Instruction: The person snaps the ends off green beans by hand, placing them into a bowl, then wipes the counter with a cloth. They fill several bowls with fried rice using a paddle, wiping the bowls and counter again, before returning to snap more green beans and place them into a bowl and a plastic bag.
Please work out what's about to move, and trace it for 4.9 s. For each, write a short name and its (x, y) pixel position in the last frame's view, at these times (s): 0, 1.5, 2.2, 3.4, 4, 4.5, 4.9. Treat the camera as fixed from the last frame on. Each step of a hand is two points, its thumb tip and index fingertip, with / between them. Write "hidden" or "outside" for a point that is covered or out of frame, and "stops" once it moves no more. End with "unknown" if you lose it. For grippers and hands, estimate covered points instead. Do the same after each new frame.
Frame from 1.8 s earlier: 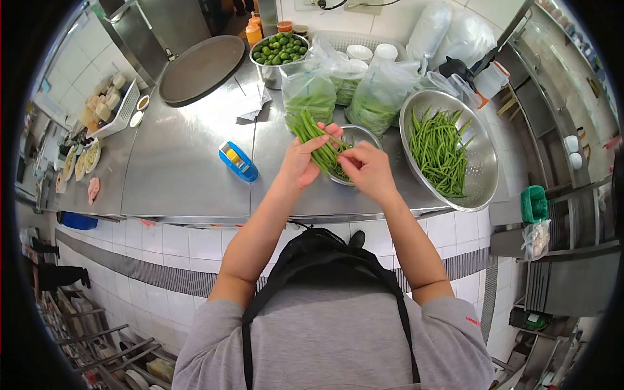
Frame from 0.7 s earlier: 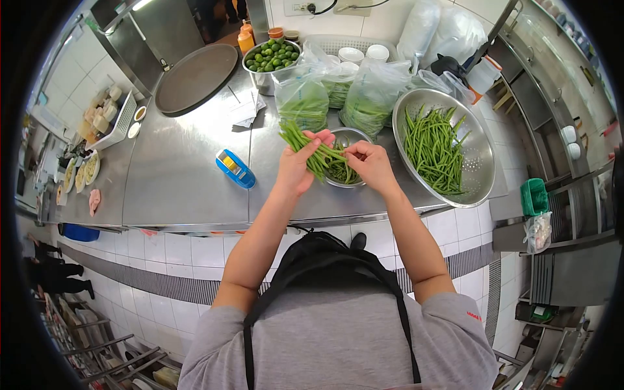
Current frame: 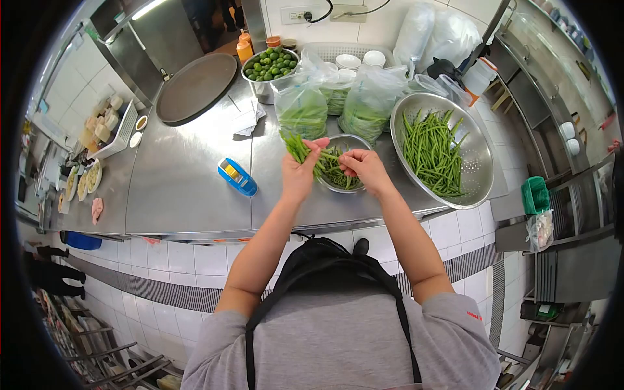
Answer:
bunch of green beans: (310, 158) (316, 154) (311, 150) (309, 154) (315, 155) (319, 155) (320, 150)
left hand: (316, 146)/(316, 145) (322, 140)/(324, 130) (313, 137)/(312, 128) stops
right hand: (341, 156)/(339, 157) (339, 157)/(340, 156) (344, 147)/(343, 141) (334, 167)/(333, 161) (337, 161)/(337, 156) (349, 147)/(349, 143) (346, 151)/(344, 153)

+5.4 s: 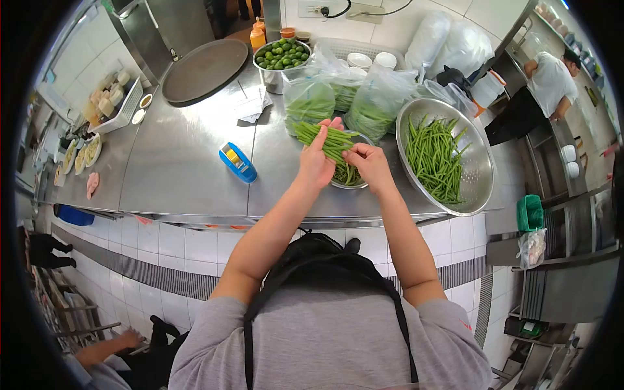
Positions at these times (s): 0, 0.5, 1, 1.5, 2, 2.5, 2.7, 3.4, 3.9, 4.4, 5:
bunch of green beans: (326, 140) (326, 144) (324, 141) (316, 142) (320, 141) (320, 139) (325, 139) (326, 145) (325, 142) (289, 146) (328, 158)
left hand: (322, 125)/(328, 118) (319, 129)/(325, 123) (319, 127)/(324, 120) (310, 128)/(314, 120) (320, 126)/(325, 118) (319, 123)/(321, 112) (326, 125)/(329, 117) (330, 133)/(333, 127) (319, 124)/(323, 122) (290, 124)/(295, 129) (334, 141)/(341, 145)
right hand: (344, 151)/(347, 155) (354, 148)/(355, 146) (349, 157)/(350, 155) (348, 158)/(348, 157) (358, 147)/(363, 140) (355, 146)/(356, 142) (349, 145)/(352, 141) (345, 147)/(344, 148) (347, 134)/(344, 136) (361, 171)/(358, 166) (352, 141)/(353, 142)

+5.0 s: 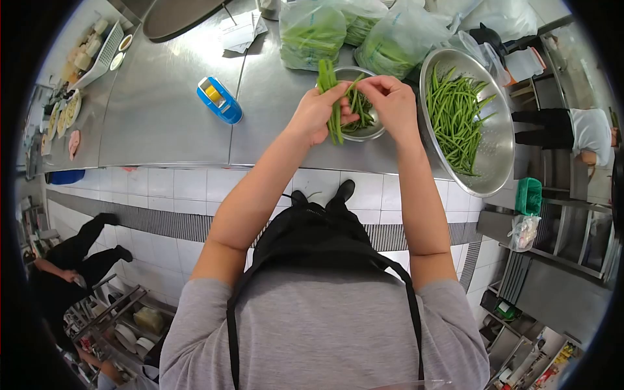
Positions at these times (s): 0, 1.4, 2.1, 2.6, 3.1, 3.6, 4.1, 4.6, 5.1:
bunch of green beans: (331, 100) (251, 250) (305, 263) (326, 253) (288, 269) (225, 282) (187, 217) (303, 112) (287, 139)
single green bean: hidden (311, 196) (311, 196) (309, 196) (276, 243) (229, 279) hidden hidden hidden
left hand: (341, 80)/(350, 86) (239, 234)/(246, 228) (302, 254)/(308, 253) (326, 247)/(329, 245) (285, 263)/(280, 261) (216, 279)/(208, 266) (190, 210)/(181, 199) (299, 113)/(301, 98) (305, 119)/(305, 121)
right hand: (365, 83)/(366, 84) (311, 203)/(310, 201) (328, 197)/(328, 196) (312, 195)/(313, 192) (282, 239)/(281, 239) (220, 272)/(213, 272) (212, 175)/(203, 170) (405, 94)/(403, 81) outside

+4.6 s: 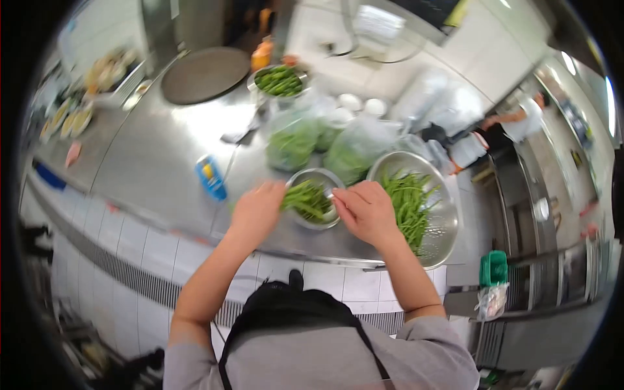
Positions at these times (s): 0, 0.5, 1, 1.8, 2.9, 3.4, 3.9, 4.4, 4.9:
bunch of green beans: (278, 200) (270, 214) (214, 248) (165, 172) (304, 203) (309, 203) (346, 208) (289, 217) (260, 184)
clear plastic bag: hidden hidden (468, 48) (259, 182) (251, 173) (251, 173) (251, 173) (250, 183) (231, 178)
left hand: (275, 200)/(278, 190) (279, 204)/(279, 206) (210, 225)/(217, 223) (177, 155)/(184, 158) (284, 204)/(279, 194) (289, 198)/(286, 197) (289, 194)/(289, 191) (255, 201)/(260, 183) (258, 224)/(273, 194)
right hand: (346, 190)/(345, 181) (450, 71)/(445, 61) (477, 27)/(483, 33) (233, 165)/(218, 159) (332, 188)/(316, 174) (324, 190)/(316, 185) (352, 193)/(342, 191) (275, 211)/(271, 191) (251, 176)/(244, 179)

